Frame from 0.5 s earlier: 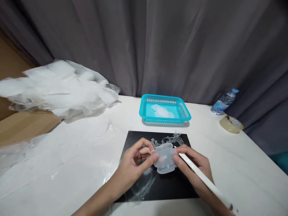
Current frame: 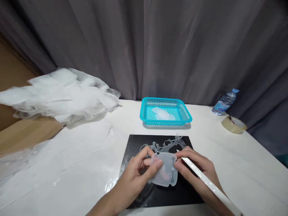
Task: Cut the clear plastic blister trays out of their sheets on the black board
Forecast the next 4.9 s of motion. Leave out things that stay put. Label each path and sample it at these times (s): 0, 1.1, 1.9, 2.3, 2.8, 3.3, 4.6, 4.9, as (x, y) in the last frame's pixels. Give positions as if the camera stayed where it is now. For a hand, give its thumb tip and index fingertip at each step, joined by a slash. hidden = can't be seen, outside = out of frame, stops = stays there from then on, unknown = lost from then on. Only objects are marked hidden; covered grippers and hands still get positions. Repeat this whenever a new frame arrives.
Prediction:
clear plastic blister tray: (164, 169) (167, 173) (167, 174) (174, 173) (172, 168) (165, 172) stops
long white-handled craft knife: (208, 182) (207, 184) (212, 191) (212, 188) (211, 193) (205, 190) (217, 191) (218, 192)
left hand: (160, 161)/(153, 166) (166, 164)/(168, 169) (164, 168)/(167, 172) (165, 169)/(166, 172) (162, 178)/(173, 181) (160, 177)/(166, 172) (161, 179)/(169, 179) (162, 178)/(171, 178)
right hand: (176, 163)/(173, 161) (174, 163)/(170, 162) (177, 168)/(175, 168) (179, 163)/(179, 166) (177, 165)/(177, 165) (175, 169)/(171, 170) (173, 176)/(172, 179) (173, 176)/(173, 179)

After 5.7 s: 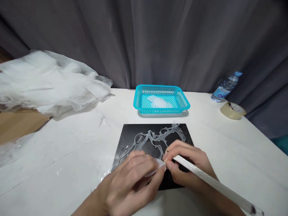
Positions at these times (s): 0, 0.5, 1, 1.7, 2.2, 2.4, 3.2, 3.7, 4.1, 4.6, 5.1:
long white-handled craft knife: (213, 183) (215, 180) (215, 180) (213, 179) (213, 170) (214, 166) (204, 157) (202, 157) (207, 161) (207, 157) (209, 157)
left hand: (154, 169)/(161, 169) (153, 169)/(160, 166) (153, 171)/(163, 167) (159, 172)/(166, 168) (160, 164)/(153, 155) (162, 169)/(158, 162) (157, 170)/(163, 167) (158, 172)/(162, 169) (159, 172)/(162, 168) (158, 171)/(162, 167) (161, 169)/(161, 167)
right hand: (168, 163)/(167, 167) (167, 167)/(164, 168) (167, 165)/(166, 169) (167, 163)/(167, 168) (169, 155)/(172, 152) (169, 160)/(172, 159) (168, 165)/(171, 167) (167, 164)/(170, 166) (167, 162)/(168, 164) (167, 160)/(169, 162) (171, 160)/(174, 161)

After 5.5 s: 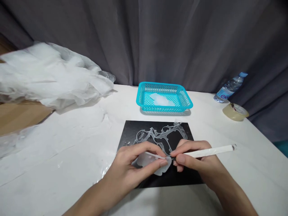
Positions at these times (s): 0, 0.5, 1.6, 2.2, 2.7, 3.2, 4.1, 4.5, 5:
clear plastic blister tray: (154, 161) (152, 177) (145, 188) (142, 181) (141, 183) (142, 183) (129, 166) (142, 172) (149, 183)
long white-handled craft knife: (205, 152) (198, 159) (149, 179) (146, 169) (145, 173) (144, 173) (128, 163) (143, 163) (150, 181)
left hand: (163, 162)/(163, 161) (169, 162)/(165, 158) (163, 152)/(162, 166) (157, 145)/(154, 166) (158, 144)/(155, 164) (156, 144)/(155, 161) (140, 127)/(142, 136) (149, 135)/(149, 140) (159, 147)/(159, 153)
right hand: (175, 158)/(172, 157) (166, 154)/(164, 154) (171, 144)/(166, 141) (168, 151)/(164, 143) (168, 151)/(163, 145) (168, 151)/(162, 144) (173, 148)/(165, 146) (174, 147)/(169, 146) (165, 159)/(155, 147)

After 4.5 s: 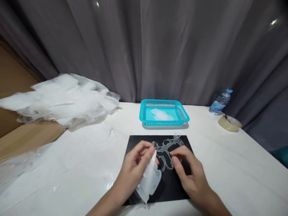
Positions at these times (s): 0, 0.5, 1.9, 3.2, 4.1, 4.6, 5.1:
clear plastic blister tray: (149, 181) (156, 192) (155, 162) (157, 165) (156, 164) (157, 163) (156, 170)
long white-handled craft knife: (149, 172) (156, 190) (205, 158) (199, 157) (207, 166) (205, 159) (211, 184)
left hand: (154, 147)/(154, 152) (162, 158)/(163, 164) (166, 166)/(161, 168) (170, 168)/(164, 171) (168, 167)/(163, 170) (168, 166)/(167, 167) (160, 172)/(165, 173)
right hand: (175, 158)/(171, 157) (169, 170)/(160, 158) (177, 160)/(179, 157) (174, 164)/(177, 163) (172, 166)/(173, 166) (174, 161)/(175, 161) (175, 177)/(171, 171)

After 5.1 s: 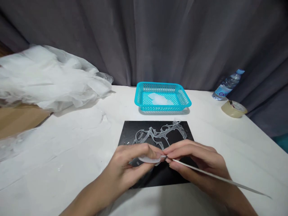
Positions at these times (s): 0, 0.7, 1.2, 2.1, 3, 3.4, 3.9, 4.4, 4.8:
clear plastic blister tray: (150, 159) (152, 161) (152, 161) (155, 162) (152, 160) (150, 158) (150, 155) (148, 151) (147, 149)
long white-handled craft knife: (216, 176) (208, 187) (208, 188) (194, 190) (213, 179) (206, 165) (202, 165) (198, 142) (193, 135)
left hand: (155, 161)/(160, 163) (153, 162)/(161, 164) (154, 163)/(161, 164) (152, 163)/(166, 163) (157, 160)/(162, 162) (166, 155)/(161, 149) (159, 146)/(159, 141) (149, 134)/(157, 132) (144, 128)/(156, 131)
right hand: (172, 167)/(168, 161) (172, 169)/(167, 169) (171, 170)/(167, 170) (171, 164)/(165, 170) (171, 166)/(171, 168) (172, 147)/(169, 144) (176, 140)/(164, 142) (175, 134)/(169, 136) (170, 141)/(174, 140)

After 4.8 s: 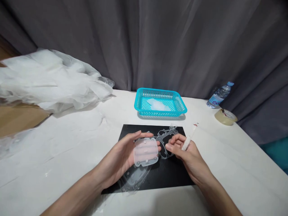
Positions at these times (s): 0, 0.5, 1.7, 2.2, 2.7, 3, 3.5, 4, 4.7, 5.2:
clear plastic blister tray: (146, 152) (146, 153) (149, 173) (142, 191) (142, 165) (135, 149) (146, 146) (158, 157) (157, 168) (158, 165)
long white-handled craft knife: (188, 140) (188, 138) (183, 147) (179, 153) (170, 148) (174, 150) (166, 153) (182, 143) (184, 146) (179, 146)
left hand: (144, 132)/(154, 135) (143, 131)/(155, 136) (125, 133)/(158, 158) (97, 171)/(157, 172) (127, 135)/(149, 151) (134, 132)/(141, 139) (141, 130)/(153, 134) (154, 156)/(158, 139) (163, 168)/(149, 164) (155, 151)/(158, 162)
right hand: (167, 145)/(171, 144) (169, 141)/(170, 142) (171, 146)/(174, 160) (167, 154)/(167, 159) (157, 149)/(160, 158) (164, 149)/(167, 159) (157, 158)/(156, 158) (171, 148)/(169, 154) (172, 155)/(165, 145) (167, 149)/(165, 153)

